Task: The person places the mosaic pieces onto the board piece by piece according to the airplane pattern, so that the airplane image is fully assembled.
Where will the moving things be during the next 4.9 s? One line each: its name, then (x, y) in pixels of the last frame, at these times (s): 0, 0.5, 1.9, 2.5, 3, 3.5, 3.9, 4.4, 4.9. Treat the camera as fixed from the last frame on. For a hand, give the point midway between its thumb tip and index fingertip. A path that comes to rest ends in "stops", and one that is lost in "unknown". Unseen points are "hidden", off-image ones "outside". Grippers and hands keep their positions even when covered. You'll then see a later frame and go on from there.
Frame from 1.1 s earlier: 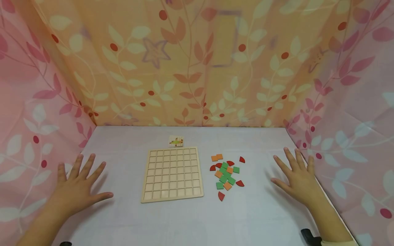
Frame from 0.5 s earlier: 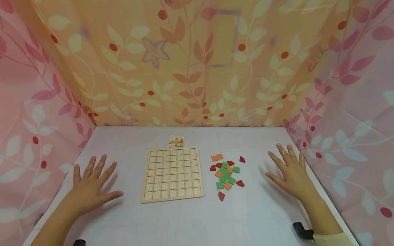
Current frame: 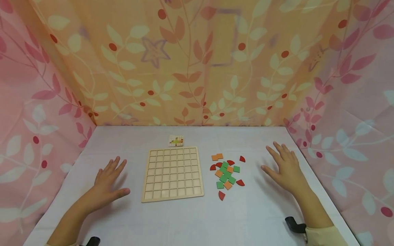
left hand: (125, 177) (137, 175) (149, 184) (149, 187) stops
right hand: (264, 159) (259, 154) (245, 152) (243, 158) (241, 159) (241, 160) (241, 161) (242, 158) (236, 154)

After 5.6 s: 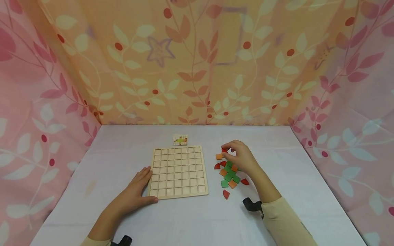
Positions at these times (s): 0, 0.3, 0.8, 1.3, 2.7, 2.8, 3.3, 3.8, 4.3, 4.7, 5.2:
red quarter-circle mosaic piece: (224, 150) (216, 151) (203, 154) (199, 156) (198, 160) stops
right hand: (221, 152) (213, 153) (200, 156) (194, 158) (194, 162) (194, 162) (202, 152) (224, 158) (230, 173) (231, 180) (230, 185)

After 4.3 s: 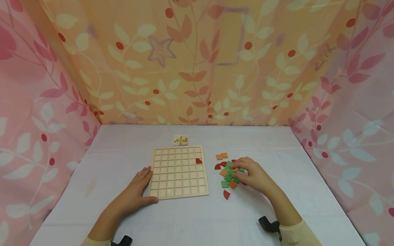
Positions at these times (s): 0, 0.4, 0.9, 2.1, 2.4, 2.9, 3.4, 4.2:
orange square mosaic piece: (233, 184) (233, 184) (233, 185) (233, 186) (233, 186) (233, 186) (233, 179) (217, 165)
right hand: (231, 173) (232, 181) (231, 185) (231, 188) (231, 189) (231, 189) (232, 181) (215, 166)

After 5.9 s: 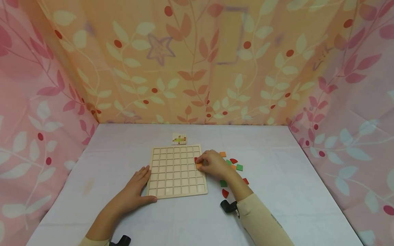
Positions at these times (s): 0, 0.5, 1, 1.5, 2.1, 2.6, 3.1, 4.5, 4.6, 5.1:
right hand: (197, 167) (195, 167) (195, 167) (202, 159) (228, 160) (240, 168) (244, 174) (244, 180) stops

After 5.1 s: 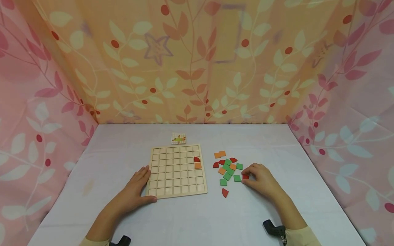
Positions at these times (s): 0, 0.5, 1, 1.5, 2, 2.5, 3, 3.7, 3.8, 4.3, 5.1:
red quarter-circle mosaic piece: (246, 177) (247, 177) (248, 176) (247, 176) (244, 173) (233, 164) (217, 160) (204, 163) (203, 163) (200, 167) (198, 171)
right hand: (242, 179) (243, 178) (246, 179) (245, 179) (242, 175) (230, 167) (214, 164) (201, 165) (200, 166) (197, 170) (195, 174)

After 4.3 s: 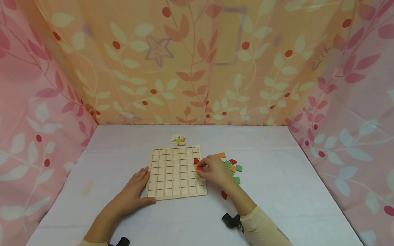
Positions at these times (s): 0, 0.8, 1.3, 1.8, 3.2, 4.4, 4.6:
right hand: (197, 171) (195, 176) (195, 176) (195, 175) (228, 155) (233, 170) (233, 170)

